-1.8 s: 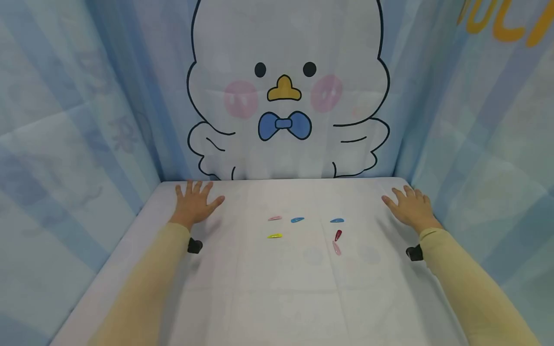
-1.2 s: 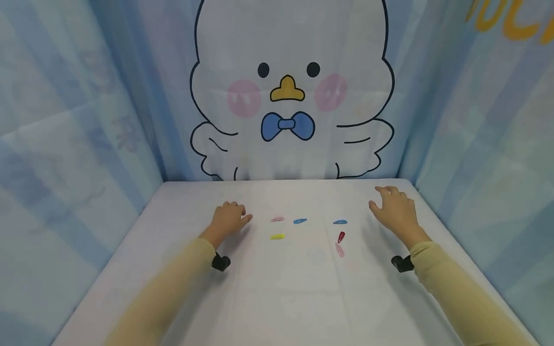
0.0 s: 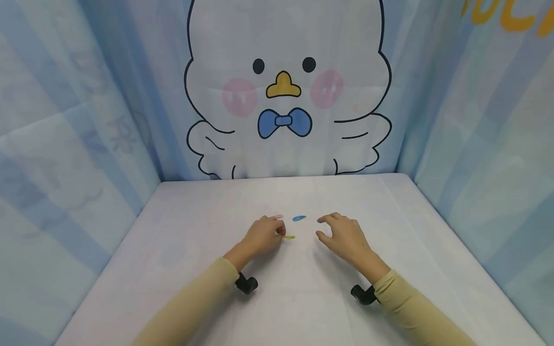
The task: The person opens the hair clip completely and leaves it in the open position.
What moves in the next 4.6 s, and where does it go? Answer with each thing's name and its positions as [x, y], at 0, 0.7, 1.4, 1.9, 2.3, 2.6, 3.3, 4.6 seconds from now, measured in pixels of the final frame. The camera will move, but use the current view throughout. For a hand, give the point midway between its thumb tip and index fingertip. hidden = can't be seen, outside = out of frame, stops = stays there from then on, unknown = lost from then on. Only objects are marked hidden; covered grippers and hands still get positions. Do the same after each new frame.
yellow hair clip: [288, 237] [303, 235] [306, 221] [304, 219] [302, 218] [300, 217] [300, 215] [257, 240]
left hand: [284, 236] [299, 234] [299, 220] [297, 217] [296, 216] [294, 217] [292, 218] [252, 241]
right hand: [319, 227] [309, 232] [315, 221] [313, 221] [312, 221] [311, 219] [309, 218] [337, 222]

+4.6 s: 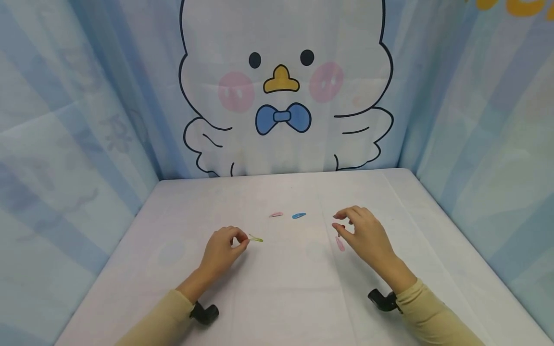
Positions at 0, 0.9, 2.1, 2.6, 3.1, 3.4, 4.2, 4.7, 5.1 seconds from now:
pink hair clip: [340, 244] [341, 245] [330, 227] [319, 219] [307, 226] stops
left hand: [250, 240] [245, 247] [272, 236] [285, 228] [298, 227] [302, 229] stops
right hand: [336, 221] [343, 240] [335, 230] [326, 223] [316, 227] [315, 229] [313, 228] [318, 228] [320, 227]

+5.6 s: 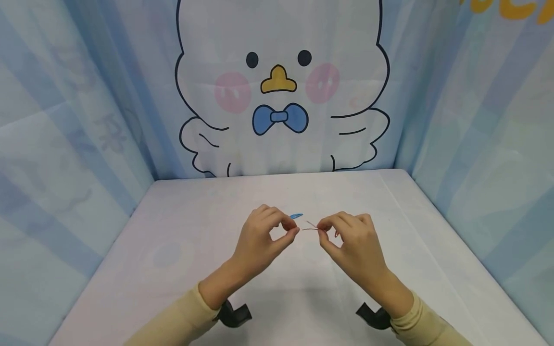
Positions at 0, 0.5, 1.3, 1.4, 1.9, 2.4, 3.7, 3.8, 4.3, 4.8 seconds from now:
pink hair clip: [311, 228] [318, 235] [333, 253] [335, 254] [344, 257] [347, 260] hidden hidden hidden hidden
pink hair clip: [274, 215] [274, 215] [274, 215] [274, 215] [274, 215] [274, 215] [274, 215] [274, 216] [293, 228] [310, 242]
left hand: [296, 229] [292, 221] [284, 211] [282, 210] [274, 208] [274, 210] [272, 217] [273, 218] [290, 229] [305, 242]
right hand: [322, 229] [329, 236] [341, 251] [344, 254] [353, 257] [354, 259] [334, 255] [334, 254] [329, 250] [320, 247]

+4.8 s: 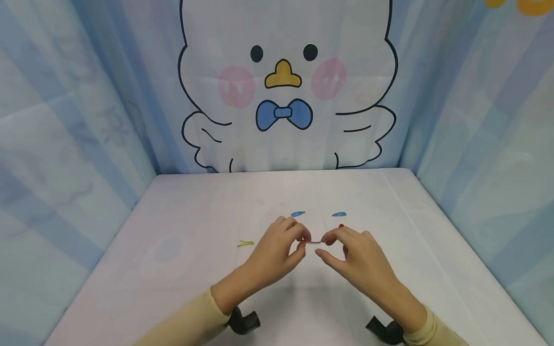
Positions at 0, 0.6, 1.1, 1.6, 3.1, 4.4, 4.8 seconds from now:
pink hair clip: [313, 242] [321, 241] [319, 240] [317, 233] [293, 237] [263, 255] [263, 254]
left hand: [308, 241] [313, 240] [310, 238] [308, 239] [282, 239] [256, 258] [256, 259]
right hand: [322, 247] [330, 243] [330, 242] [327, 239] [342, 223] [343, 222] [341, 228]

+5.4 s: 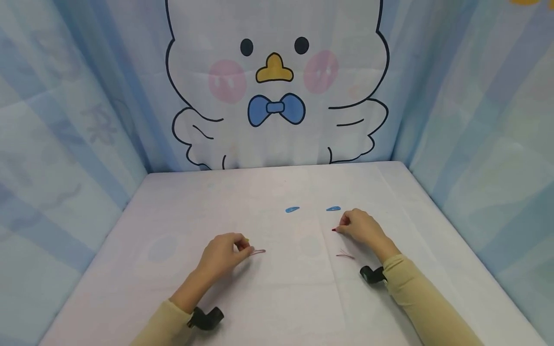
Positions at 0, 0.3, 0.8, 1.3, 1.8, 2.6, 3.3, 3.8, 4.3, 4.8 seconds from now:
red hair clip: [336, 230] [339, 222] [329, 217] [310, 226] [308, 242] [309, 242] [309, 238] [308, 236] [308, 231] [309, 228]
left hand: [253, 250] [255, 248] [262, 245] [290, 235] [302, 240] [299, 242] [298, 241] stops
right hand: [341, 228] [344, 223] [334, 221] [317, 231] [311, 243] [315, 242] [313, 239] [314, 236] [315, 233] [318, 231]

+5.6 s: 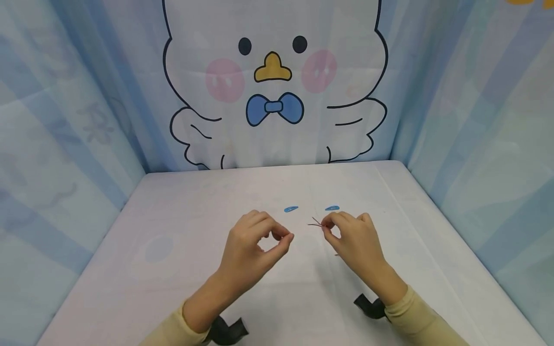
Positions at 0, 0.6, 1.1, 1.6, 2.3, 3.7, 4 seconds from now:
red hair clip: [316, 223] [323, 237] [326, 241] stops
blue hair clip: [332, 208] [332, 208] [332, 208] [332, 208] [333, 210] [308, 212] [297, 223]
right hand: [326, 227] [330, 237] [332, 233] [337, 213] [339, 211] [314, 215] [306, 226]

